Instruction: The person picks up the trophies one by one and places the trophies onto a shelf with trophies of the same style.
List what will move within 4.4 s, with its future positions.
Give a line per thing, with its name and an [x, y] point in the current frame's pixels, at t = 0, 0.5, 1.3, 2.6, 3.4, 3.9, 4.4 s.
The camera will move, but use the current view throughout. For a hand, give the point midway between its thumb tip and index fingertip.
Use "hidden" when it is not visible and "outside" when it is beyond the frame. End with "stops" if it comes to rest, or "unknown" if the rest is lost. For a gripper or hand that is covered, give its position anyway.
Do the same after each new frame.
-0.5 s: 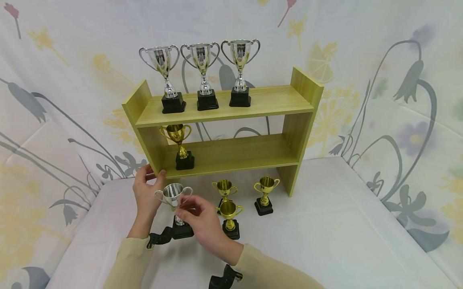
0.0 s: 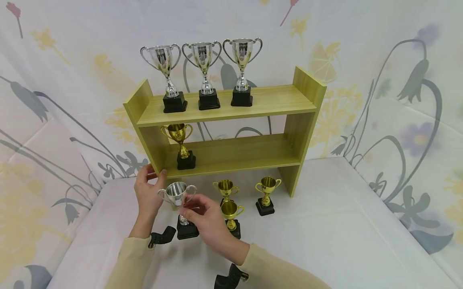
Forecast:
silver trophy with black base: [182, 210] [186, 209] [194, 202] [215, 185] [227, 177] [237, 175] [246, 171]
right hand: [184, 205] [187, 204] [196, 197] [216, 180] [228, 174] [238, 170] [247, 166]

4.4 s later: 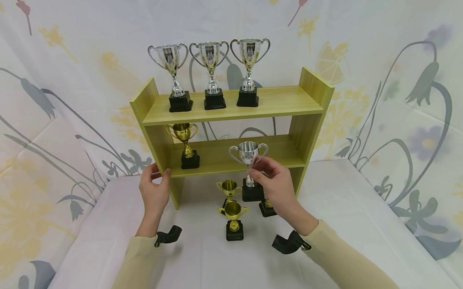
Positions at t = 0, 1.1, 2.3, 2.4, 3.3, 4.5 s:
silver trophy with black base: [250, 172] [274, 158] [297, 141] [299, 139] [308, 122] [312, 92]
right hand: [251, 166] [275, 153] [297, 138] [300, 136] [308, 116] [316, 81]

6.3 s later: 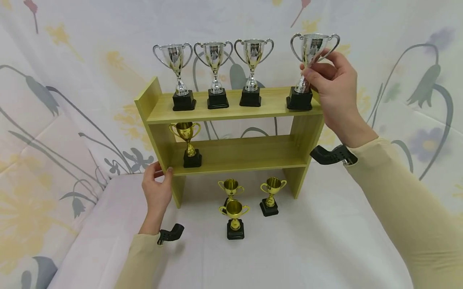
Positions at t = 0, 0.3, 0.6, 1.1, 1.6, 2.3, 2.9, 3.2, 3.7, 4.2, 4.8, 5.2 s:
silver trophy with black base: [306, 72] [303, 72] [298, 73] [296, 74] [292, 74] stops
right hand: [308, 64] [306, 65] [301, 66] [299, 68] [294, 69] [293, 69] [298, 75] [299, 80] [305, 89] [309, 105] [301, 123] [294, 137]

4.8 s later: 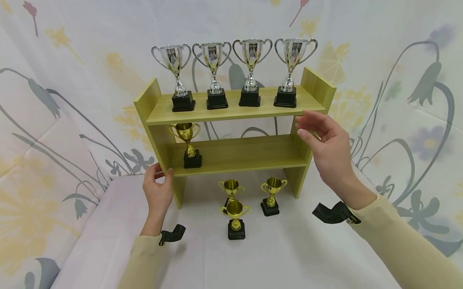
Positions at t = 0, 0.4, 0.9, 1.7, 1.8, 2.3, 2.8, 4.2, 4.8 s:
right hand: [300, 122] [294, 136] [288, 156] [273, 181] [270, 184] [257, 199] [248, 207] [236, 210] [232, 218]

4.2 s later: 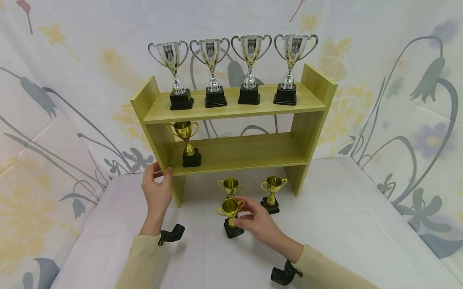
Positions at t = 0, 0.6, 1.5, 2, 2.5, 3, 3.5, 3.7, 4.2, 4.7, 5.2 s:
right hand: [235, 209] [232, 218] [234, 220] [233, 221] [232, 220] [232, 218] [235, 217] [236, 217] stops

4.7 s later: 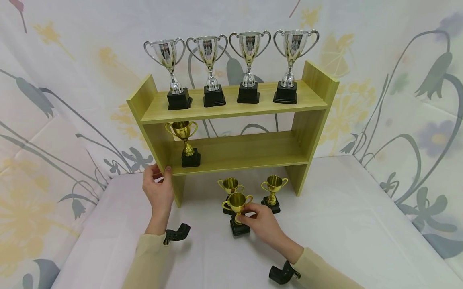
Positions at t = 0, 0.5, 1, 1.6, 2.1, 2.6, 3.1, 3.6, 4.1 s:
gold trophy with black base: [239, 214] [239, 215] [240, 214] [243, 210] [245, 206] [249, 202] [249, 198] [251, 194] [250, 190]
right hand: [239, 215] [239, 215] [240, 215] [242, 211] [245, 207] [248, 203] [249, 200] [250, 195] [250, 191]

